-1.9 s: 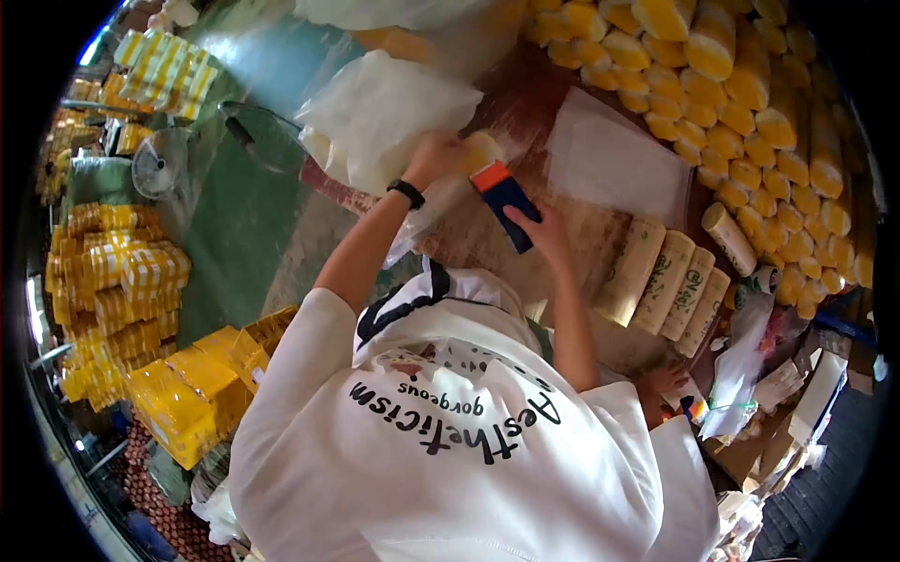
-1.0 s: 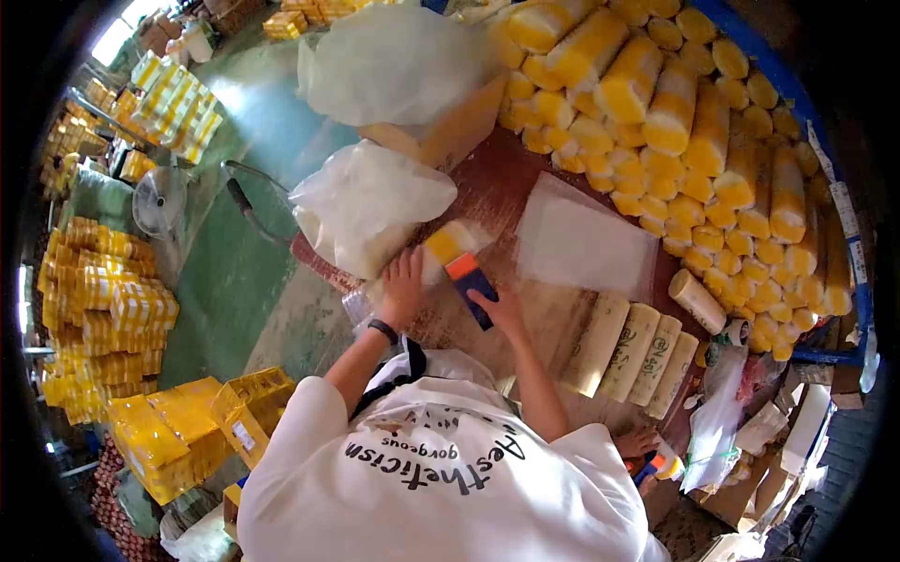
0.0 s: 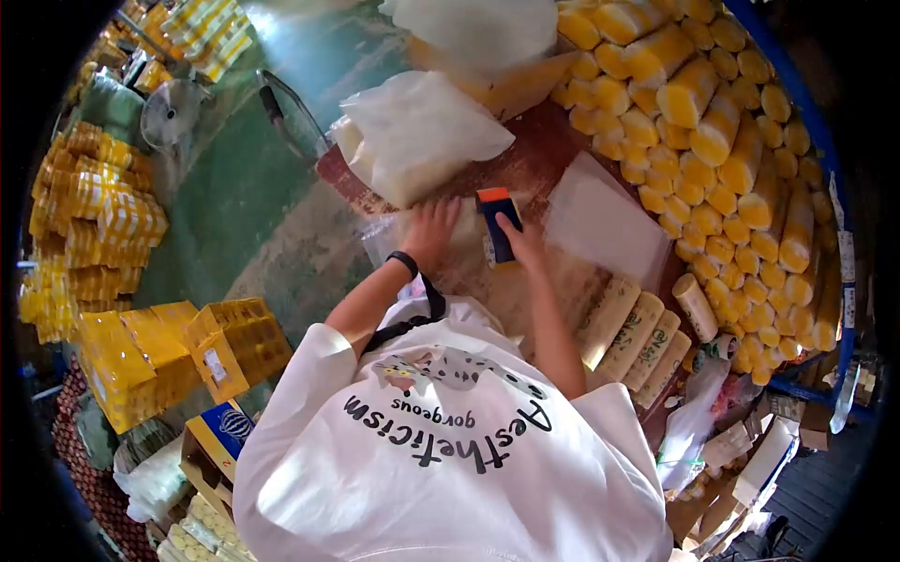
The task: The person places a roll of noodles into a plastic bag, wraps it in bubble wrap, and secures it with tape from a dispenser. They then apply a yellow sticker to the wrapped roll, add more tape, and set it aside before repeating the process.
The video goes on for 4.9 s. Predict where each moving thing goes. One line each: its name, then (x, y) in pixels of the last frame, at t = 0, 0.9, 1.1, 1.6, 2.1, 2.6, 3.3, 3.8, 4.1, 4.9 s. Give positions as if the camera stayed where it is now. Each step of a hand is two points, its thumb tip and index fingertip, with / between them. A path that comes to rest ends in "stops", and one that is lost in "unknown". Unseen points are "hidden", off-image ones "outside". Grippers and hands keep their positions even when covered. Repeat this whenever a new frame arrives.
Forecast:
orange and blue tape dispenser: (498, 222) (500, 258) (507, 290) (530, 287) (534, 253) (490, 289) (502, 294) (484, 320) (475, 302) (477, 220)
bubble-wrapped noodle roll: (457, 229) (464, 218) (466, 218) (452, 225) (482, 221) (460, 243) (460, 243) (490, 243) (479, 248) (490, 194)
left hand: (444, 235)/(456, 198) (446, 236)/(459, 194) (447, 235)/(458, 191) (417, 253)/(422, 209) (456, 233)/(464, 217) (457, 253)/(473, 248) (464, 137)/(471, 136) (467, 214)/(464, 208) (444, 235)/(457, 208) (441, 229)/(460, 178)
right hand: (499, 213)/(502, 230) (493, 260)/(514, 267) (502, 285)/(521, 290) (534, 298)/(531, 297) (540, 263)/(538, 257) (490, 316)/(513, 296) (509, 307)/(508, 311) (483, 328)/(488, 333) (476, 303)/(484, 308) (482, 208)/(488, 227)

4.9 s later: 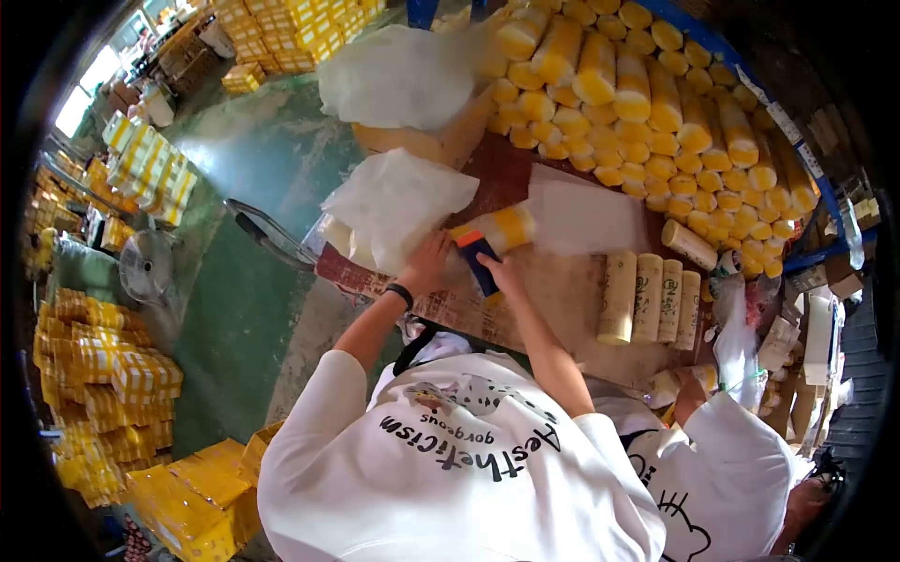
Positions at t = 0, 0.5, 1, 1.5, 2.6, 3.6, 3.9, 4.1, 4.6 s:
orange and blue tape dispenser: (478, 260) (489, 302) (505, 313) (511, 350) (480, 287) (553, 312) (585, 300) (571, 288) (580, 287)
bubble-wrapped noodle roll: (481, 233) (473, 244) (482, 257) (500, 301) (482, 256) (488, 274) (504, 295) (503, 294) (498, 289)
left hand: (451, 281)/(449, 232) (450, 269)/(445, 228) (469, 289)/(452, 249) (480, 331)/(472, 288) (459, 286)/(452, 244) (457, 313)/(457, 276) (463, 328)/(457, 297) (452, 322)/(448, 305) (437, 302)/(442, 292)
right hand: (479, 248)/(489, 262) (493, 302)/(494, 307) (506, 312)/(515, 317) (514, 354)/(525, 362) (485, 291)/(490, 302) (558, 310)/(565, 322) (574, 311)/(595, 309) (567, 291)/(582, 279) (454, 305)/(450, 295)

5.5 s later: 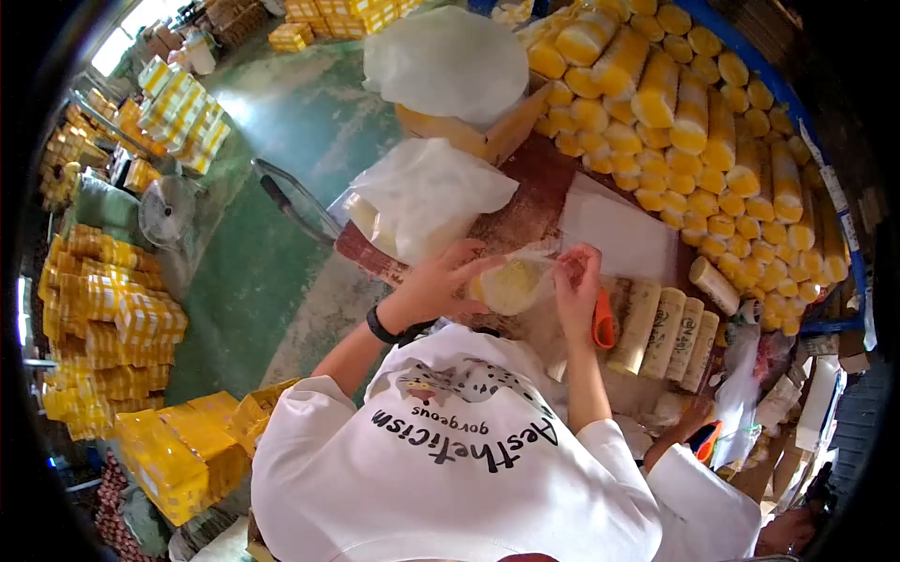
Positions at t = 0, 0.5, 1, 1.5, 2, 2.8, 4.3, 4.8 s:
orange and blue tape dispenser: (602, 318) (602, 318) (602, 318) (602, 318) (602, 318) (602, 318) (592, 304) (555, 289)
bubble-wrapped noodle roll: (508, 287) (517, 297) (515, 302) (513, 299) (514, 301) (526, 284) (506, 287) (479, 284)
left hand: (484, 307)/(501, 259) (521, 324)/(526, 300) (486, 311)/(487, 306) (495, 324)/(496, 284) (493, 318)/(493, 305) (533, 262)/(530, 258) (507, 274)/(507, 240) (475, 275)/(468, 248)
right hand: (557, 262)/(567, 247) (531, 263)/(536, 257) (546, 282)/(554, 286) (550, 320)/(560, 257) (534, 305)/(538, 278) (553, 274)/(561, 273) (583, 325)/(595, 315) (564, 314)/(569, 299)

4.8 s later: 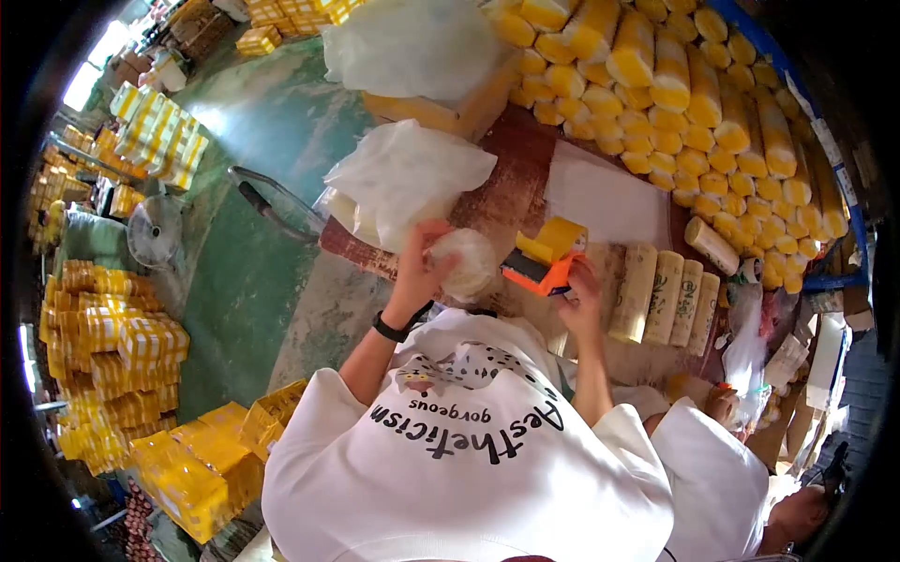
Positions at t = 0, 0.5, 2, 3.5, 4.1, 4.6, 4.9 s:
orange and blue tape dispenser: (544, 263) (527, 277) (600, 284) (579, 280) stops
bubble-wrapped noodle roll: (463, 266) (468, 275) (457, 256) (428, 248) (486, 281) (476, 269) (471, 262)
piece of yellow tape: hidden hidden (492, 188) (467, 135) (562, 231) (526, 219) (523, 213)
left hand: (457, 256)/(447, 229) (480, 290)/(491, 267) (470, 186)/(473, 178) (390, 203)/(393, 201) (477, 281)/(459, 252) (473, 284)/(468, 256) (481, 288)/(472, 260)
right hand: (556, 288)/(559, 272) (547, 299)/(546, 281) (558, 252)/(584, 230) (418, 206)/(460, 148) (507, 280)/(546, 245) (490, 287)/(515, 239) (487, 287)/(503, 229)

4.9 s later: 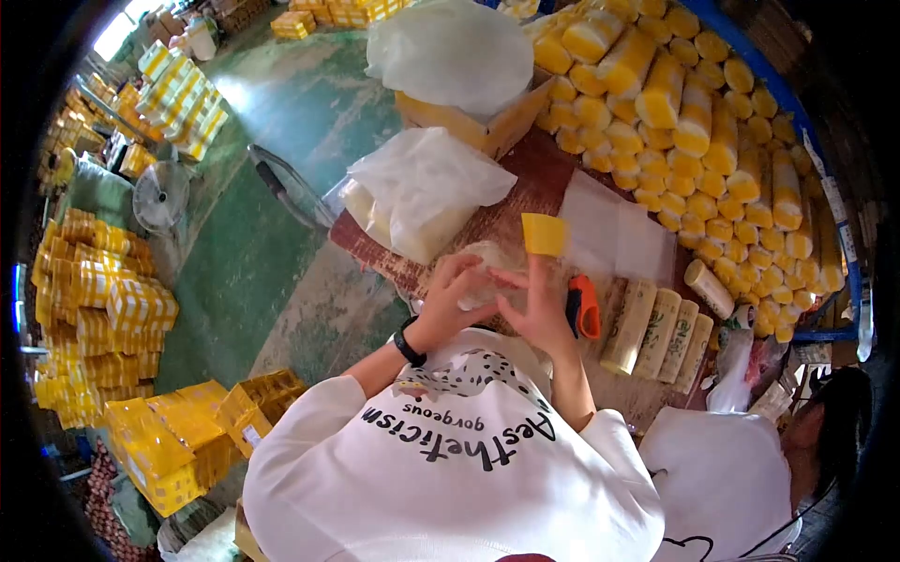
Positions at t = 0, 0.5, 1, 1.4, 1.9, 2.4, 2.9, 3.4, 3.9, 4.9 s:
piece of yellow tape: (543, 235) (526, 213) (572, 218) (559, 215) (558, 230) (551, 235) (503, 226) (495, 232) (488, 229) (492, 241)
left hand: (492, 301)/(488, 273) (473, 282)/(459, 258) (460, 274)/(451, 265) (457, 268)/(452, 266) (466, 281)/(454, 283) (484, 281)/(489, 268) (468, 274)/(476, 258) (472, 264)/(470, 258) (483, 258)/(472, 256) (489, 259)/(478, 252)
right hand: (499, 301)/(522, 247) (502, 273)/(511, 230) (535, 263)/(569, 229) (530, 262)/(555, 234) (522, 270)/(552, 248) (502, 271)/(520, 254) (497, 272)/(507, 255) (504, 248)/(506, 245) (515, 240)/(516, 254) (538, 247)/(512, 249)

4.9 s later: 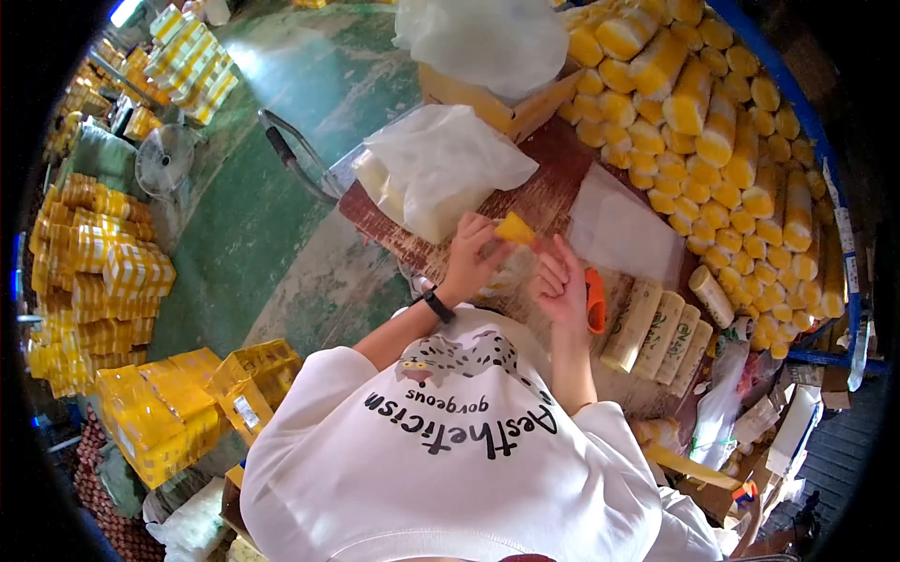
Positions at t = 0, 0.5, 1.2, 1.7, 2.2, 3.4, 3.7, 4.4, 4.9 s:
bubble-wrapped noodle roll: (501, 263) (510, 259) (512, 268) (510, 274) (512, 284) (512, 256) (504, 253) (504, 243) (507, 243)
piece of yellow tape: (515, 228) (571, 268) (564, 274) (559, 281) (563, 283) (626, 235) (603, 222) (569, 193) (549, 181)
left hand: (509, 246)/(499, 238) (514, 253)/(516, 238) (553, 267)/(558, 252) (548, 271)/(549, 264) (549, 274)/(554, 267) (499, 253)/(499, 214) (494, 263)/(477, 219) (492, 254)/(500, 242) (493, 265)/(505, 253)
right hand: (560, 238)/(535, 238) (589, 252)/(572, 254) (582, 251)/(563, 253) (574, 246)/(562, 256) (574, 264)/(571, 274) (554, 270)/(594, 232) (537, 255)/(580, 233) (515, 248)/(555, 207) (518, 243)/(542, 196)

